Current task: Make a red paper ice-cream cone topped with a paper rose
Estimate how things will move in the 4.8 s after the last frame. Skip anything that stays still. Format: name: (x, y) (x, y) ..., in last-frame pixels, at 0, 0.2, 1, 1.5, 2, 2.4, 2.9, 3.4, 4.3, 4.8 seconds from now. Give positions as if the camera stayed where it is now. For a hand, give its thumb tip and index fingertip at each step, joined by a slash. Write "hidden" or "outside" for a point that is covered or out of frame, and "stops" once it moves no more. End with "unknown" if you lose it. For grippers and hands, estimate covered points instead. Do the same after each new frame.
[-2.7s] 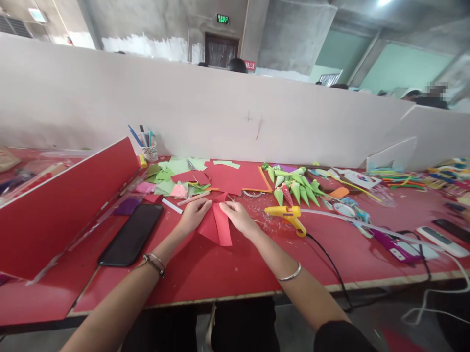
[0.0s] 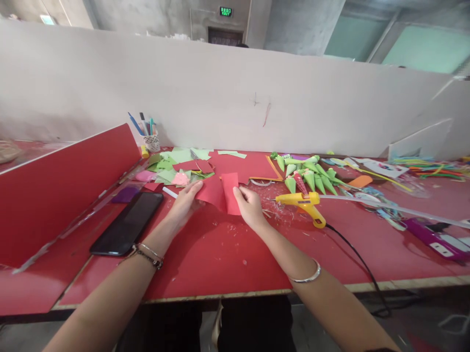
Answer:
red folded paper triangle: (211, 192) (211, 190) (204, 189) (203, 187) (191, 183) (218, 206) (218, 206) (218, 206) (215, 207) (213, 217)
red rectangular paper strip: (231, 193) (234, 190) (228, 196) (227, 194) (235, 188) (233, 191) (232, 192) (200, 155) (192, 166) (192, 166)
left hand: (201, 182)/(203, 183) (202, 183)/(200, 187) (215, 192)/(210, 205) (208, 185)/(202, 201) (200, 182)/(198, 204) (189, 189)/(182, 203) (157, 208)/(143, 190) (188, 220)/(192, 206) (202, 231)/(208, 221) (201, 230)/(208, 217)
right hand: (235, 188)/(244, 201) (238, 186)/(245, 199) (231, 193)/(242, 204) (232, 189)/(242, 202) (241, 184)/(248, 198) (239, 186)/(244, 198) (237, 187)/(240, 199) (204, 157)/(201, 164) (206, 216)/(215, 198) (217, 218)/(216, 206)

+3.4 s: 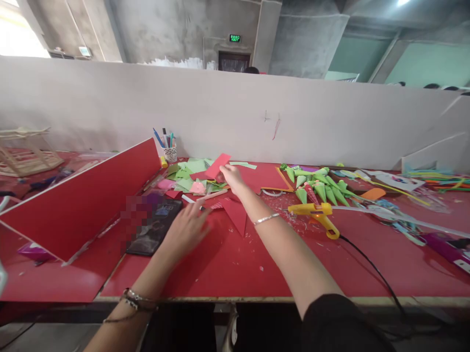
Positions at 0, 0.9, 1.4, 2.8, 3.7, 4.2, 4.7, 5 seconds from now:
red folded paper triangle: (235, 212) (232, 214) (231, 223) (251, 236) (247, 249) (243, 247) stops
red rectangular paper strip: (217, 165) (209, 175) stops
left hand: (208, 225)/(211, 213) (220, 236)/(225, 227) (219, 235)/(225, 223) (233, 245)/(241, 241) (230, 259)/(226, 268) (227, 252)/(221, 260) (225, 250)/(222, 256) (226, 249)/(221, 254)
right hand: (222, 168)/(219, 174) (223, 223)/(230, 206) (233, 225)/(232, 213) (254, 253)/(246, 256) (261, 255)/(259, 261) (256, 245)/(262, 253) stops

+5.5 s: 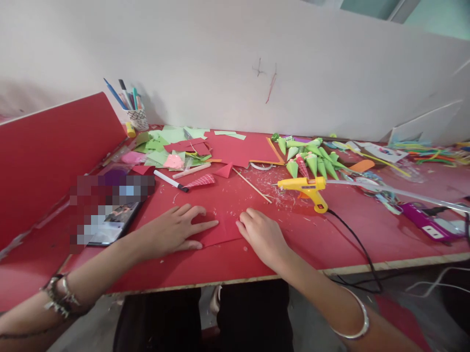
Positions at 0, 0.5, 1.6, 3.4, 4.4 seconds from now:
left hand: (202, 244)/(219, 223) (194, 246)/(221, 218) (192, 246)/(221, 218) (190, 242)/(218, 221) (185, 286)/(196, 250)
right hand: (240, 221)/(244, 226) (241, 222)/(241, 221) (267, 237)/(246, 235) (265, 251)/(253, 235) (270, 250)/(256, 234)

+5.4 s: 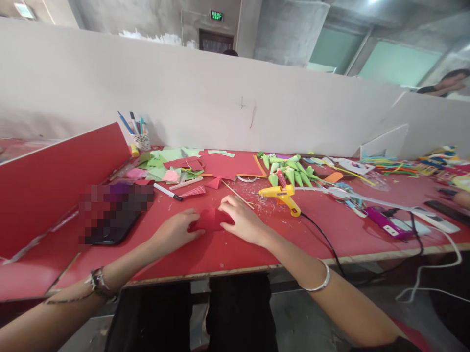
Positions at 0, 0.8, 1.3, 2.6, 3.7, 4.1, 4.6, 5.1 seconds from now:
red folded paper triangle: (210, 219) (210, 185) (215, 187) (214, 198) (208, 202) (208, 198) (207, 201) (205, 204)
left hand: (203, 228)/(198, 229) (193, 194)/(201, 189) (202, 195)/(199, 184) (212, 202)/(216, 198) (212, 208)/(215, 218) (212, 204)/(210, 217) (210, 203)/(208, 219) (211, 202)/(209, 221)
right hand: (222, 222)/(218, 214) (224, 194)/(229, 195) (225, 191)/(230, 193) (210, 207)/(209, 205) (212, 207)/(215, 208) (214, 198)/(218, 202) (214, 201)/(218, 214) (212, 203)/(216, 216)

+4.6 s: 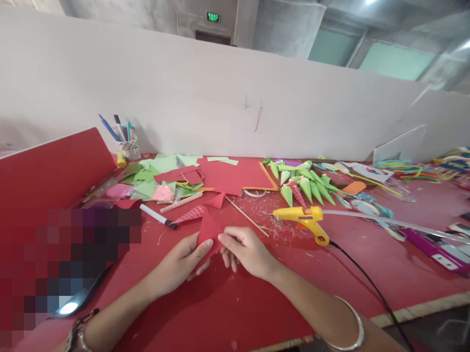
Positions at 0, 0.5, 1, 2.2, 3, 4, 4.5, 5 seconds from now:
red folded paper triangle: (209, 235) (206, 240) (208, 246) (203, 253) (212, 256) stops
left hand: (215, 240)/(211, 261) (216, 239)/(213, 265) (223, 248)/(218, 269) (213, 237)/(201, 259) (203, 244)/(204, 267) (219, 247)/(218, 257) (223, 251)/(226, 262) (216, 241)/(199, 265)
right hand: (219, 236)/(226, 253) (216, 239)/(223, 256) (215, 240)/(225, 260) (212, 257)/(212, 233) (218, 239)/(221, 247) (217, 246)/(218, 244) (220, 239)/(222, 242) (222, 241)/(216, 242)

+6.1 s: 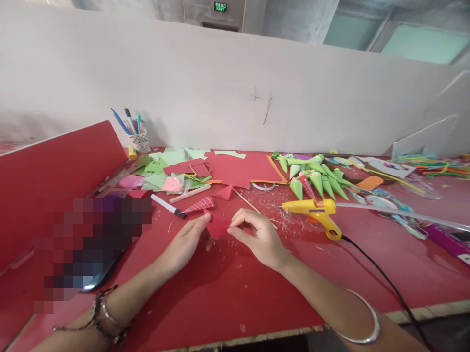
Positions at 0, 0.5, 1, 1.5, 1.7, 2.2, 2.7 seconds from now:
red folded paper triangle: (219, 224) (222, 227) (223, 239) (225, 236) (226, 238) (229, 238) (230, 235)
left hand: (211, 215)/(215, 237) (214, 224)/(210, 248) (221, 229)/(221, 241) (223, 229)/(227, 248) (223, 230)/(229, 248) (224, 232)/(220, 257) (224, 231)/(220, 255)
right hand: (229, 228)/(233, 234) (232, 222)/(237, 227) (228, 231)/(231, 227) (232, 219)/(232, 243) (230, 221)/(233, 244) (231, 220)/(236, 249) (226, 225)/(236, 257)

